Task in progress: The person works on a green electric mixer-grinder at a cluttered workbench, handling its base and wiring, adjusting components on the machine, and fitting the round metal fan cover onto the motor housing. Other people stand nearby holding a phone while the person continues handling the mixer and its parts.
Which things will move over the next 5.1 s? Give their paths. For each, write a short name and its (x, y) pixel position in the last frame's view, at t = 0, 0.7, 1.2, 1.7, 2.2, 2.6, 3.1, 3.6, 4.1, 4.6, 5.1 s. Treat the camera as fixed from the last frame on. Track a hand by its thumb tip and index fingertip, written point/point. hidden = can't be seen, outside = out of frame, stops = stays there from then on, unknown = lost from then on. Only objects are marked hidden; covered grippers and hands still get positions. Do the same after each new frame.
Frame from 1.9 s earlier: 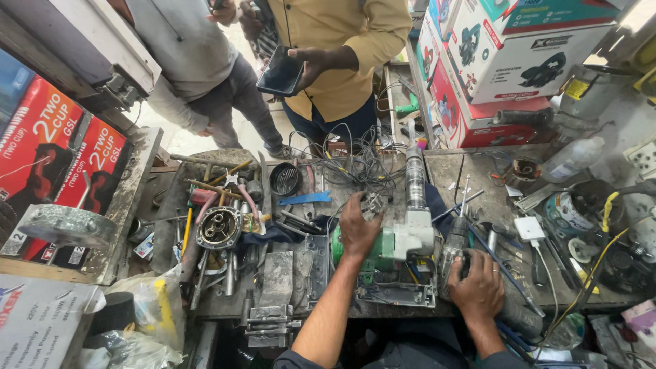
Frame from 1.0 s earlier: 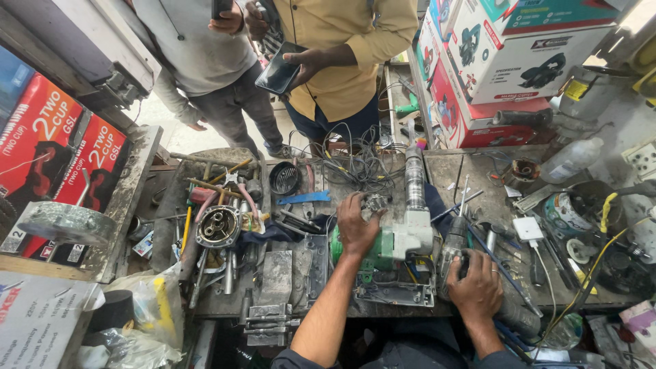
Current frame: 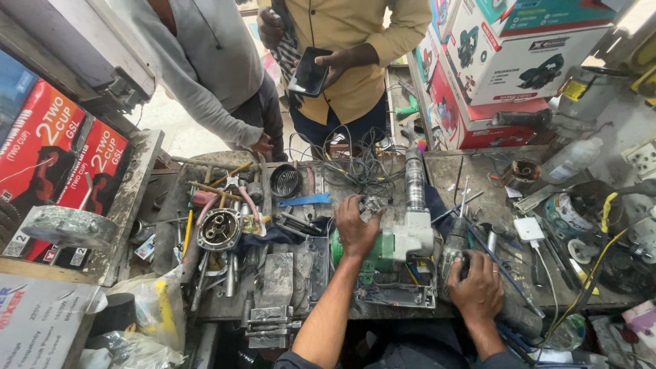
small grey switch block: (371, 206) (386, 211) (375, 210) (370, 240) (300, 198) stops
left hand: (383, 210)/(362, 197) (391, 212)/(367, 197) (389, 207)/(357, 199) (349, 212)/(351, 221) (328, 225)/(324, 221) (323, 227)/(324, 217) (343, 220)/(348, 215) (404, 232)/(392, 226) (420, 235)/(407, 229) (420, 241)/(407, 234) (421, 253)/(408, 247)
right hand: (457, 259)/(467, 252) (473, 266)/(484, 258) (474, 271)/(486, 262) (500, 298)/(515, 288) (529, 316)/(545, 305) (528, 315)/(543, 302) (527, 315)/(543, 304) (535, 317)/(551, 306) (547, 317)/(565, 312) (551, 325)/(567, 316) (562, 344)/(580, 327)

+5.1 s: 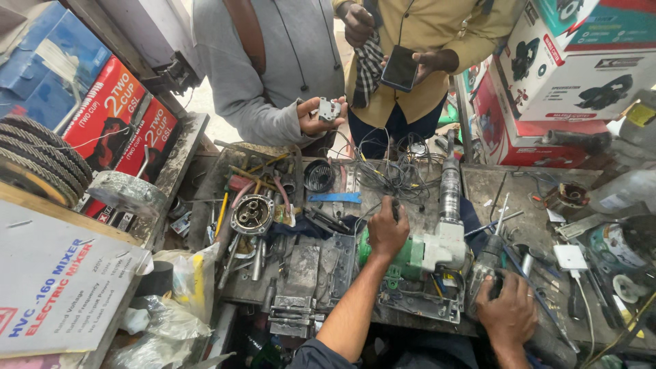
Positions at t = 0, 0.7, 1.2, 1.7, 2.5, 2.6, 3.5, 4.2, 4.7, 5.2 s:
left hand: (402, 207)/(394, 202) (404, 216)/(395, 210) (407, 223)/(399, 217) (407, 232)/(398, 226) (401, 262)/(350, 230) (401, 269)/(347, 236) (406, 330)/(337, 290) outside outside outside
right hand: (489, 279)/(504, 272) (495, 293)/(512, 286) (504, 303)/(520, 299) (510, 319)/(528, 314) (533, 362)/(551, 362) outside outside outside outside outside

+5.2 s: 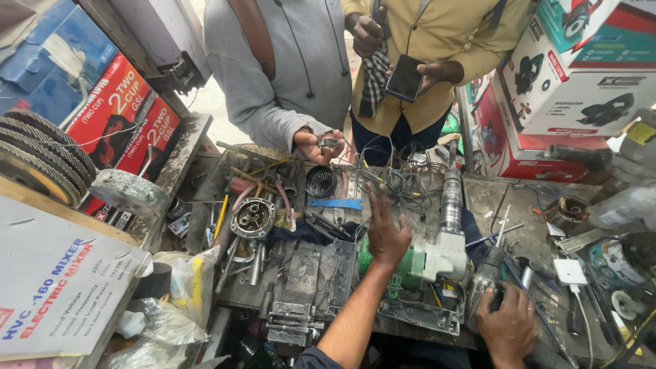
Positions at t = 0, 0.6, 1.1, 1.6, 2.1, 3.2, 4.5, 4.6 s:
left hand: (402, 211)/(381, 180) (399, 203)/(383, 173) (398, 191)/(382, 164) (404, 163)/(400, 163) (406, 178)/(399, 187) (408, 179)/(402, 187) (408, 202)/(405, 203) (401, 218)/(400, 215)
right hand: (486, 281)/(499, 276) (479, 267)/(491, 264) (470, 250)/(481, 247) (452, 205)/(461, 201) (462, 223)/(471, 220) (463, 224)/(472, 221) (460, 228)/(467, 224) (448, 229)/(452, 226)

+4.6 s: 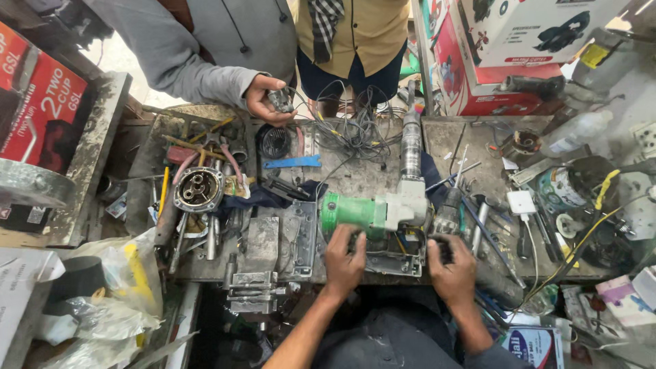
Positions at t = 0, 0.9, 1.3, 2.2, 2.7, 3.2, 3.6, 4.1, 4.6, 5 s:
left hand: (361, 235)/(359, 231) (336, 267)/(330, 253) (340, 262)/(330, 247) (360, 275)/(358, 265) (360, 269)/(365, 261) (368, 274)/(370, 265) (368, 267)/(371, 263) stops
right hand: (431, 242)/(436, 235) (371, 265)/(365, 254) (364, 266)/(353, 253) (384, 269)/(383, 261) (372, 271)/(373, 260) (370, 266)/(371, 253) (376, 260)/(378, 245) (389, 267)/(372, 252) (374, 266)/(381, 260) (375, 257)/(374, 255)

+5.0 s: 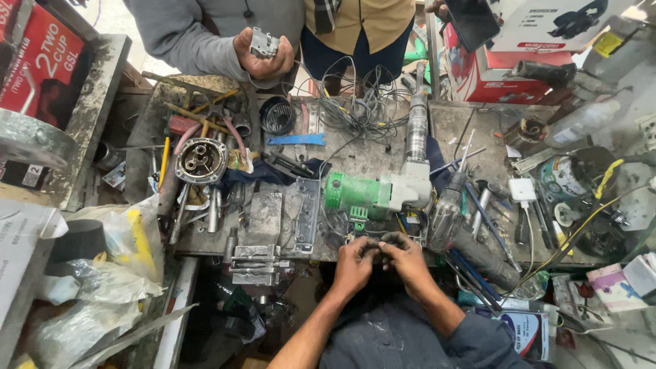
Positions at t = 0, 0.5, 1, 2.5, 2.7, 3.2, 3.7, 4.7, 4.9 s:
tangled grey power cord with yellow tape: (363, 111) (363, 111) (363, 111) (363, 111) (363, 111) (363, 111) (363, 111) (348, 100) (363, 60)
left hand: (373, 249)/(377, 246) (381, 246)/(383, 243) (379, 248)/(380, 245) (377, 245)/(377, 233) (362, 242)/(364, 224) (382, 177)/(369, 177) (389, 159)/(369, 166) (371, 172)/(355, 177) (371, 175)/(355, 181)
right hand: (381, 244)/(380, 242) (402, 251)/(392, 237) (390, 250)/(396, 250) (391, 238)/(395, 252) (428, 227)/(423, 248) (468, 196)/(456, 211) (430, 81)/(425, 93) (388, 15)/(382, 23) outside

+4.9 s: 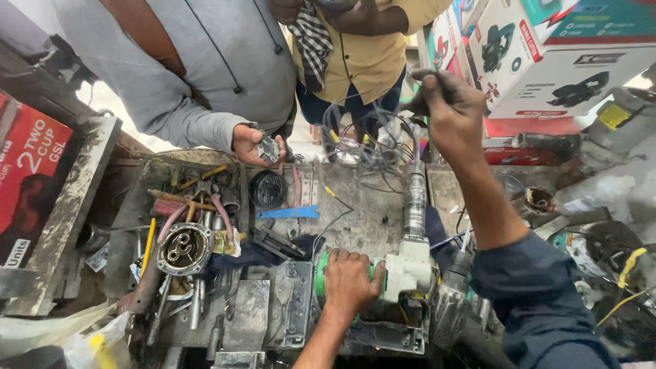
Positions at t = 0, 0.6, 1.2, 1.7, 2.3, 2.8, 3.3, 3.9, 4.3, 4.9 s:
tangled grey power cord with yellow tape: (369, 144) (396, 204) (482, 254) (543, 288) (511, 263) (531, 275) (492, 279) (483, 272) (487, 243) (482, 241)
left hand: (384, 266)/(364, 269) (381, 276)/(363, 277) (373, 285)/(361, 283) (377, 283)/(360, 281) (377, 283)/(362, 280) (451, 251)/(440, 238) (508, 204)/(506, 201) (427, 241)/(415, 220) (411, 330)/(390, 271) (407, 321)/(390, 267)
right hand: (429, 83)/(416, 82) (542, 108)/(500, 109) unknown

